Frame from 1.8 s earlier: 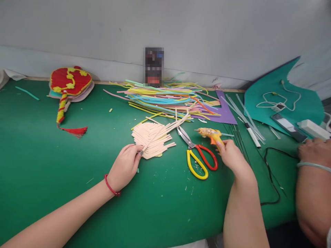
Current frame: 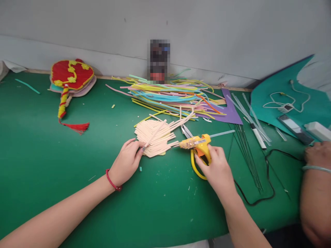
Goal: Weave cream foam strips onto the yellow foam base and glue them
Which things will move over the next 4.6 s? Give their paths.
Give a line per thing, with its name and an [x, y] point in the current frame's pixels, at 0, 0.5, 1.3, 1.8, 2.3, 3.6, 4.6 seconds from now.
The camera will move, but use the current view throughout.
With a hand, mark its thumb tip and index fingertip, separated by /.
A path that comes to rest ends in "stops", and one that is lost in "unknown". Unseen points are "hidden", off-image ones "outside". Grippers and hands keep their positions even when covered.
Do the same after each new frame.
yellow hot glue gun: [200, 144] [222, 141] stops
long cream strip: [156, 133] [165, 140] [181, 153] [179, 149] [179, 149] [176, 148] [174, 147]
left hand: [144, 148]/[148, 147] [148, 154]/[148, 157] [153, 163]/[159, 159] [151, 159]/[156, 155] [151, 159]/[156, 155] [150, 159]/[156, 155] [156, 162]/[162, 156]
right hand: [199, 154]/[204, 144] [217, 146]/[228, 142] [177, 152]/[172, 156] [174, 147]/[171, 151] [176, 145]/[173, 150] [173, 145]/[170, 150] [178, 145]/[190, 132]

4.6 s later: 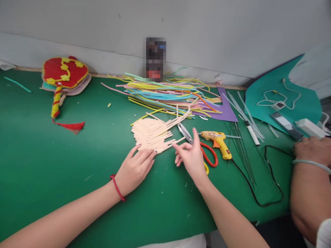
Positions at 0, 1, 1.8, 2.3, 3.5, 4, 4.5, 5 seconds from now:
left hand: [153, 160]/[159, 154] [157, 152]/[156, 154] [155, 153]/[157, 153] [153, 159]/[159, 156] [153, 159]/[158, 156] [154, 159]/[158, 156] [154, 148]/[152, 151] [154, 148]/[152, 151]
right hand: [175, 143]/[187, 130] [167, 149]/[164, 150] [172, 155]/[165, 148] [164, 168]/[162, 149] [166, 168]/[164, 149] [164, 167]/[162, 147] [162, 165]/[159, 148] [158, 163]/[156, 145]

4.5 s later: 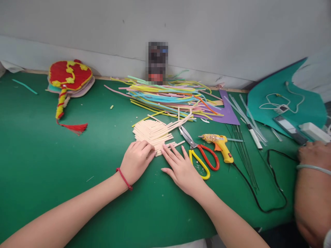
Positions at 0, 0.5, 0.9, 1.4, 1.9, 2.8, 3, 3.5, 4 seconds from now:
woven cream strip piece on yellow base: [152, 137] [152, 137] [152, 137] [156, 140] [135, 138] [142, 153] stops
long cream strip: [171, 147] [171, 147] [171, 147] [174, 151] [165, 136] [136, 128] stops
left hand: [155, 150]/[153, 153] [155, 150]/[153, 153] [131, 133]/[132, 131] [150, 133]/[144, 129] [125, 139]/[125, 133] [142, 166]/[139, 172] [132, 165]/[127, 177] [156, 164]/[162, 148] [156, 161]/[161, 143]
right hand: [162, 168]/[160, 150] [159, 166]/[157, 148] [190, 148]/[185, 134] [186, 148]/[180, 139] [188, 149]/[183, 138] [183, 149]/[177, 144] [181, 146]/[176, 144] [205, 136]/[204, 138] [219, 142]/[221, 147]

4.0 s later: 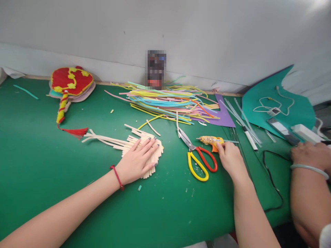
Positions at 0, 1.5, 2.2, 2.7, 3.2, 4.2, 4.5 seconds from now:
yellow hot glue gun: [215, 143] [180, 134] [180, 134] [181, 134] [184, 134] [215, 136] [215, 136]
right hand: [217, 144]/[219, 149] [184, 142]/[185, 135] [184, 140]/[185, 134] [185, 141]/[186, 135] [185, 143]/[188, 135] [175, 132]/[176, 133] [155, 129]/[154, 129]

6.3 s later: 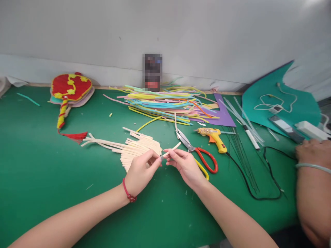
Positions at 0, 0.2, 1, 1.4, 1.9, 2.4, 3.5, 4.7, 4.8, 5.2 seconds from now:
short cream strip: [171, 150] [166, 150] [159, 161] [163, 159] stops
left hand: [161, 158]/[160, 166] [162, 163]/[161, 174] [161, 150]/[160, 156] [164, 153]/[160, 156] [155, 151]/[160, 141] [158, 154]/[162, 149] [155, 152]/[160, 145] stops
right hand: [169, 151]/[165, 154] [163, 157]/[161, 159] [198, 137]/[190, 141] [164, 164]/[166, 170] [163, 159]/[168, 169] [163, 161]/[168, 170] [165, 150]/[161, 150] stops

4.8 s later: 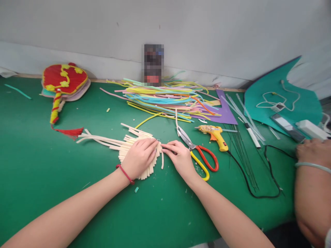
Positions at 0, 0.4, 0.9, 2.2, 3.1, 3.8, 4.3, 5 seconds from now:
woven cream strip piece on yellow base: [140, 154] [140, 154] [140, 154] [140, 154] [140, 154] [141, 153] [147, 154] [147, 155]
long cream strip: [134, 129] [134, 129] [134, 129] [134, 129] [134, 129] [137, 129] [151, 126] hidden
short cream strip: [162, 156] [163, 156] [163, 156] [163, 156] [163, 156] [162, 155] [167, 165] [170, 169]
left hand: [156, 150]/[161, 143] [156, 150]/[161, 143] [156, 150]/[160, 143] [156, 150]/[160, 144] [152, 145]/[157, 140] [128, 156]/[119, 151] [134, 150]/[127, 145] [157, 134]/[164, 129]
right hand: [164, 149]/[159, 146] [166, 148]/[161, 145] [167, 147]/[161, 147] [165, 147]/[161, 149] [168, 146]/[164, 147] [174, 145]/[169, 143] [178, 142]/[173, 139] [189, 134]/[185, 136]

